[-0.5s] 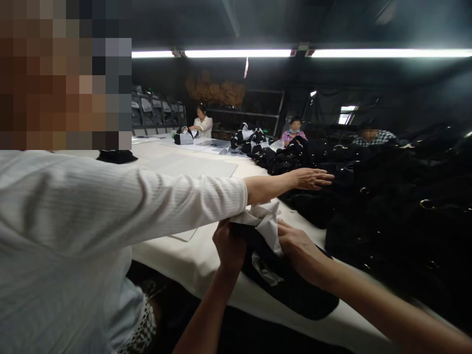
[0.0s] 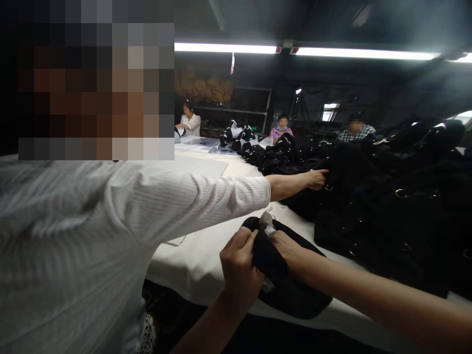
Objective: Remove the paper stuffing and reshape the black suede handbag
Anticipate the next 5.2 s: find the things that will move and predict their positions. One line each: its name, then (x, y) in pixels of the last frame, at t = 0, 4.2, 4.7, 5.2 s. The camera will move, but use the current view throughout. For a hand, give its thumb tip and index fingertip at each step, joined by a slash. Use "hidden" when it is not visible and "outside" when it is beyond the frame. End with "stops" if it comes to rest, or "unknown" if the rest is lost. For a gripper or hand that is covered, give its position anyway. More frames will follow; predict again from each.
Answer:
black suede handbag: (289, 280) (278, 281) (278, 295) (269, 274)
white paper stuffing: (267, 226) (278, 265) hidden hidden
left hand: (260, 240)/(265, 243) (224, 251)/(221, 254) (259, 270)/(250, 271) (258, 257)/(251, 258)

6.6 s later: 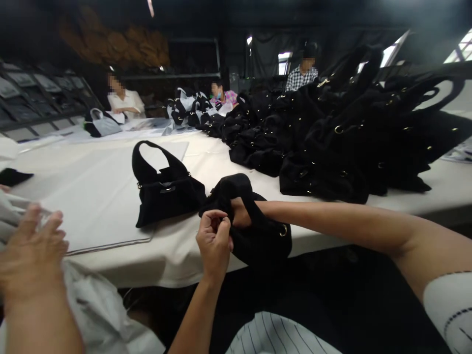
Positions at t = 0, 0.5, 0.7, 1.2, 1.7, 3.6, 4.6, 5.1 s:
black suede handbag: (249, 226) (256, 231) (261, 231) (255, 229) (270, 218) (262, 218) (228, 212) (236, 204)
white paper stuffing: hidden (244, 211) (250, 215) hidden hidden (259, 205) hidden hidden
left hand: (226, 218)/(223, 219) (248, 234)/(248, 230) (258, 236)/(259, 229) (235, 249)/(248, 243) (260, 213)/(263, 219) (250, 229)/(260, 223) (211, 232)/(203, 219) unknown

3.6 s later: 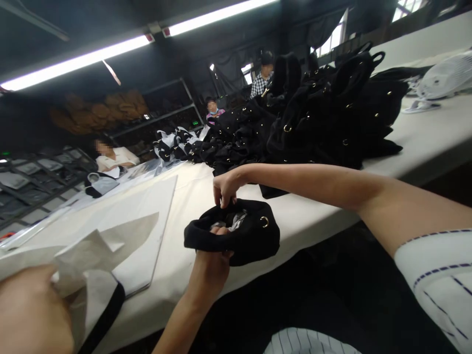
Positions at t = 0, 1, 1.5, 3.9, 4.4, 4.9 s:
black suede handbag: (237, 234) (208, 237) (218, 226) (214, 239) (218, 239) (238, 231)
left hand: (226, 249)/(234, 240) (197, 261)/(190, 250) unknown
right hand: (224, 210)/(220, 208) (229, 193)/(223, 199) (243, 201)/(235, 198) (226, 211)/(236, 225) (215, 224)/(227, 223) (232, 221)/(234, 213)

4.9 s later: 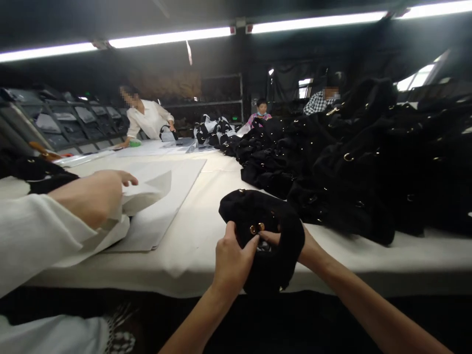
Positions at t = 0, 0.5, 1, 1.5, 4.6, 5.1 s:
black suede handbag: (262, 241) (271, 248) (252, 254) (253, 262) (249, 257) (248, 246)
left hand: (257, 236)/(245, 233) (249, 238)/(249, 239) (237, 249)/(235, 248) (231, 250)/(231, 249) (218, 210)/(227, 214) (211, 226)/(218, 222)
right hand: (259, 228)/(261, 221) (257, 234)/(271, 234) (251, 246)/(256, 237) (245, 243)/(253, 234) (300, 236)/(282, 226) (291, 229)/(286, 223)

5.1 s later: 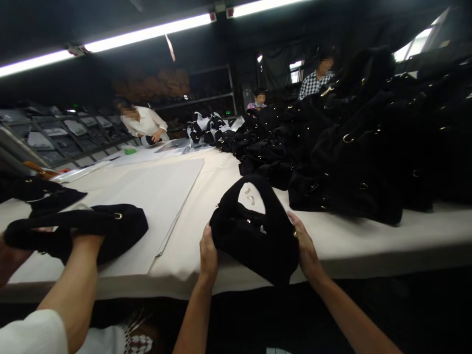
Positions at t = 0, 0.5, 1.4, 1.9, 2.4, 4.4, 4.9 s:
black suede handbag: (252, 241) (265, 232) (257, 227) (251, 230) (235, 229) hidden hidden
left hand: (212, 225)/(220, 220) (203, 228)/(212, 217) (207, 216)/(219, 212) (202, 208)/(214, 206) unknown
right hand: (294, 219)/(289, 213) (290, 209)/(279, 208) (297, 203)/(281, 206) (286, 196)/(269, 203) (253, 223)/(258, 204) unknown

